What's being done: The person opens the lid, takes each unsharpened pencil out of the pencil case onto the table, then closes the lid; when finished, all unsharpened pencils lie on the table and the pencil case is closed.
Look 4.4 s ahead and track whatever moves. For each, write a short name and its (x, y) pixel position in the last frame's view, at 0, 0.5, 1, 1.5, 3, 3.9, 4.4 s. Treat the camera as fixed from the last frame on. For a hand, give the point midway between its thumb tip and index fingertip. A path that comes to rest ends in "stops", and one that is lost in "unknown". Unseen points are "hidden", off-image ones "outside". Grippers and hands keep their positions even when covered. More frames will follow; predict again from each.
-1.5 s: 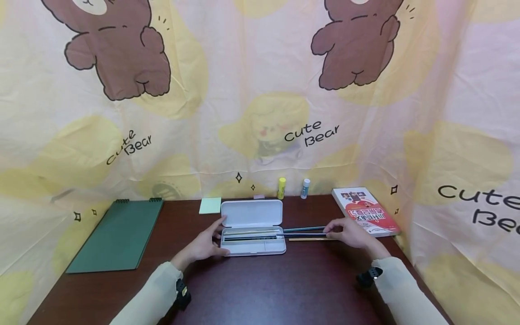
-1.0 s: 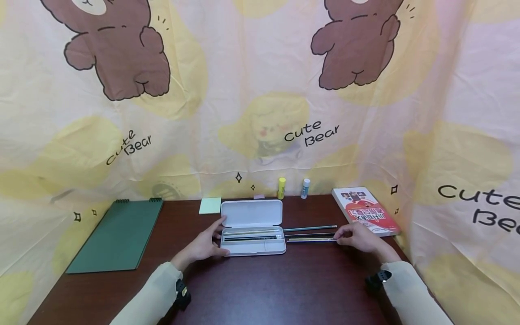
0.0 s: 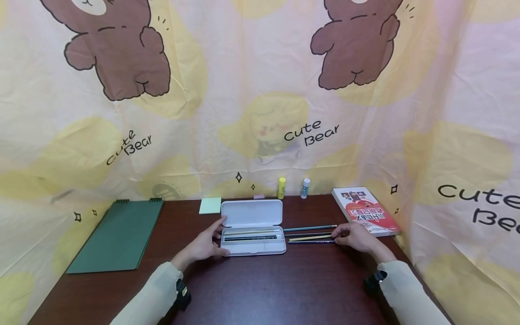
dark pencil with white end: (316, 242) (329, 242) stops
yellow pencil: hidden hidden hidden hidden (250, 238) (260, 235) (281, 230)
right hand: (338, 239) (324, 232) (300, 229) (282, 234) (277, 240) (288, 236) (311, 231)

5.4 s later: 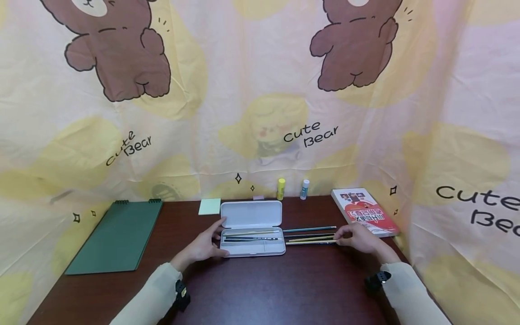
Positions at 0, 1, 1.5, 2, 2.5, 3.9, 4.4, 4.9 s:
dark green pencil: (251, 238) (251, 238) (251, 238) (251, 238) (251, 238) (252, 239) (260, 235) (281, 235)
right hand: (340, 241) (337, 239) (316, 232) (292, 231) (278, 239) (279, 239) (289, 236) (308, 235)

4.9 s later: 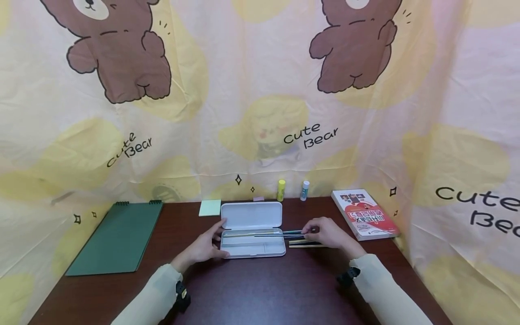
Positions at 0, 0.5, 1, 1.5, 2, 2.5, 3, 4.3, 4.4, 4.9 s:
dark green pencil: (281, 236) (301, 237) (313, 244) (315, 247) (316, 249) (305, 247) stops
right hand: (308, 236) (328, 239) (340, 244) (342, 246) (341, 246) (332, 238) (309, 233) (277, 244) stops

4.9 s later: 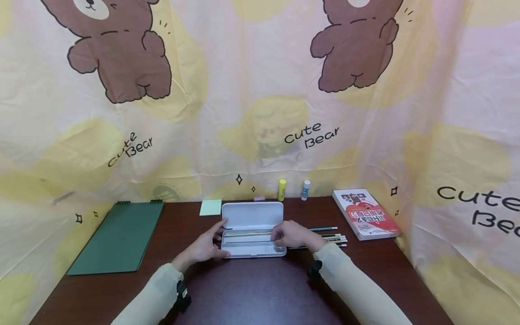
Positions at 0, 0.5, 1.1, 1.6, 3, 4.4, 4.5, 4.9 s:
dark blue pencil: (250, 241) (249, 240) (256, 240) (278, 239) (317, 251) (310, 253) stops
right hand: (278, 244) (278, 242) (285, 239) (307, 237) (345, 250) (292, 233) (289, 234) (280, 235)

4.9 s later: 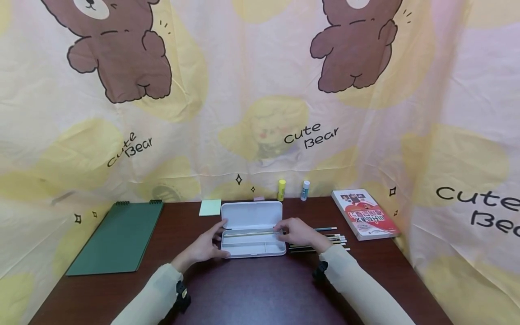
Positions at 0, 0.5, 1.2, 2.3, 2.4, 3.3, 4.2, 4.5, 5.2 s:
yellow pencil: (249, 234) (250, 240) (250, 243) (251, 241) (251, 241) (276, 238) (315, 248) (319, 255) (319, 254)
right hand: (280, 235) (277, 241) (278, 244) (279, 242) (279, 242) (304, 237) (342, 247) stops

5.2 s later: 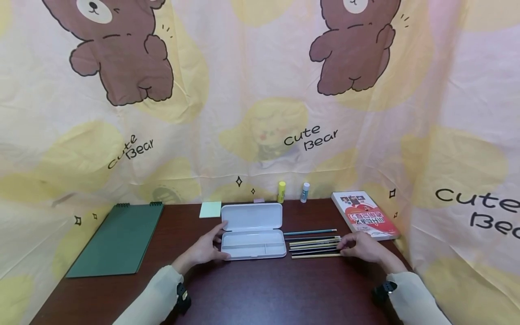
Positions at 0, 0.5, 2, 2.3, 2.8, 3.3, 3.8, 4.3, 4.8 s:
right hand: (343, 252) (329, 240) (286, 212) (285, 211) (286, 211) (288, 219) (285, 230) (285, 240) (284, 244)

